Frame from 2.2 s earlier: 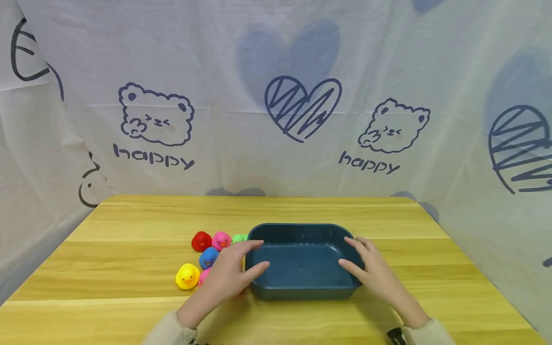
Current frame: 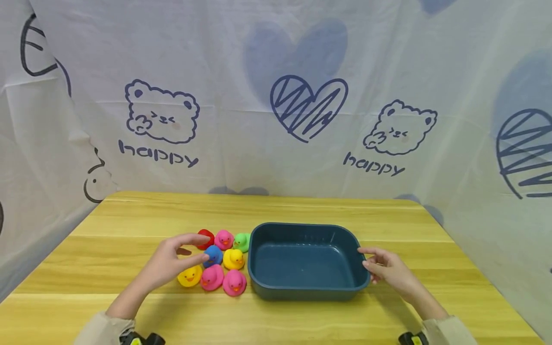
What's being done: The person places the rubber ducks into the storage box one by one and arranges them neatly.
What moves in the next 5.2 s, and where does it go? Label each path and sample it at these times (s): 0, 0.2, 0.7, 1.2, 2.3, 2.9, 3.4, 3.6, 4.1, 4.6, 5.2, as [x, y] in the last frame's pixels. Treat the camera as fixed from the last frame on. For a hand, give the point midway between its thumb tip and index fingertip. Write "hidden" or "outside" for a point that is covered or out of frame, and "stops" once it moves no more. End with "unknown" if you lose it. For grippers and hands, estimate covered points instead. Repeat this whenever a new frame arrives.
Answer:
yellow rubber duck: [190, 275] [190, 275] [190, 275] [190, 275] [189, 275] [193, 263] [200, 254] [205, 252] [219, 248] [235, 244] [257, 241]
left hand: [212, 244] [205, 245] [196, 250] [194, 261] [194, 265] [196, 256] [204, 248] [209, 246] [221, 244] [236, 240] [256, 237]

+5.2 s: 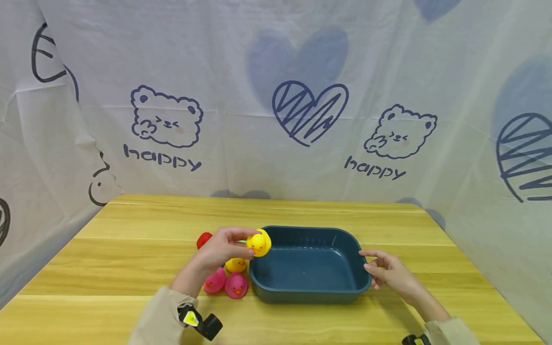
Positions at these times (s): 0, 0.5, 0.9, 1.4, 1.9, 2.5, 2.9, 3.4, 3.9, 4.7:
yellow rubber duck: [259, 243] [282, 242] [299, 241] [319, 236] [332, 233] [340, 238] [342, 241] [339, 243] [339, 247] [338, 253]
left hand: [258, 240] [279, 238] [294, 235] [312, 229] [323, 226] [332, 231] [334, 232] [331, 235] [330, 239] [327, 244]

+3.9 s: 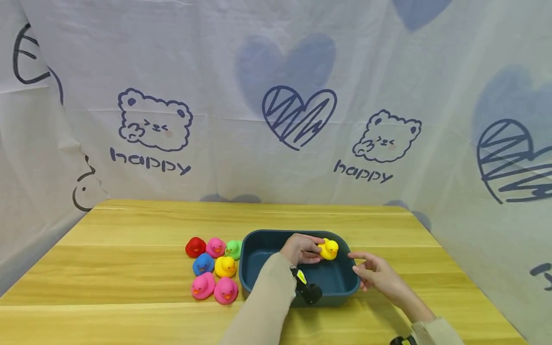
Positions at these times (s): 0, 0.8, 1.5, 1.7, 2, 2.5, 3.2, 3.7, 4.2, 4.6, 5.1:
left hand: [320, 242] [317, 247] [315, 242] [315, 241] [318, 239] [318, 230] [319, 227] [314, 234] [306, 239] [286, 241] [264, 240]

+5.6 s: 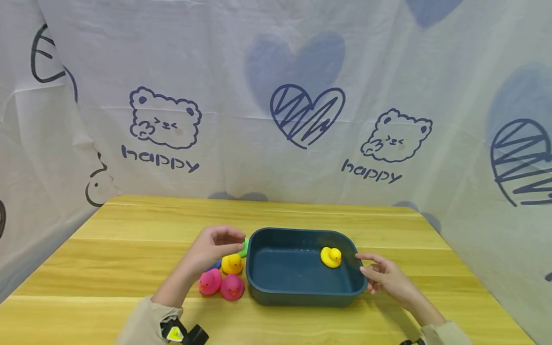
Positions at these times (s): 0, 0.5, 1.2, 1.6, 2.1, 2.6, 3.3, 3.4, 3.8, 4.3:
left hand: [244, 239] [223, 245] [206, 258] [207, 265] [208, 269] [209, 273] [212, 275] [211, 276] [211, 274] [209, 271]

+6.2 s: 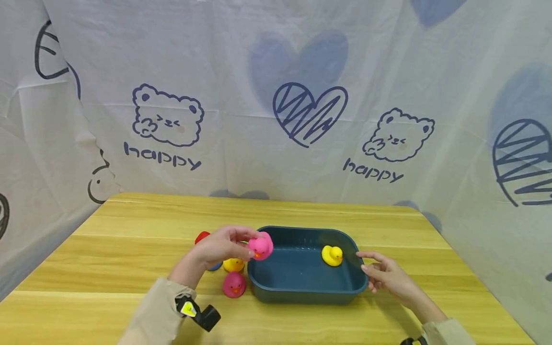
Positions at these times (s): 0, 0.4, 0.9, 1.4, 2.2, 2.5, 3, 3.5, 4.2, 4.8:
pink rubber duck: [260, 246] [277, 243] [300, 235] [318, 237] [320, 240] [319, 241] [317, 246] [316, 250] [317, 253] [313, 255]
left hand: [259, 243] [274, 238] [296, 230] [311, 229] [314, 232] [313, 233] [310, 236] [310, 240] [310, 242] [302, 240]

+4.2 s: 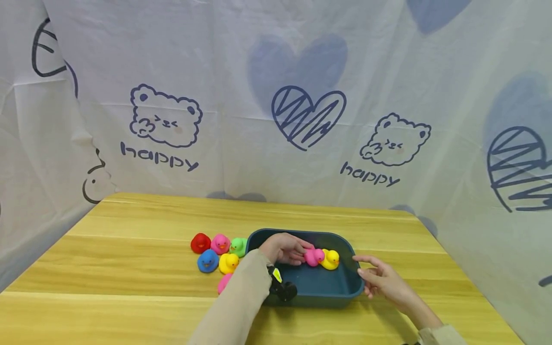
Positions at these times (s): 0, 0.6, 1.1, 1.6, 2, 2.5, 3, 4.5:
left hand: [307, 246] [299, 243] [297, 240] [300, 233] [302, 230] [304, 232] [298, 233] [244, 250]

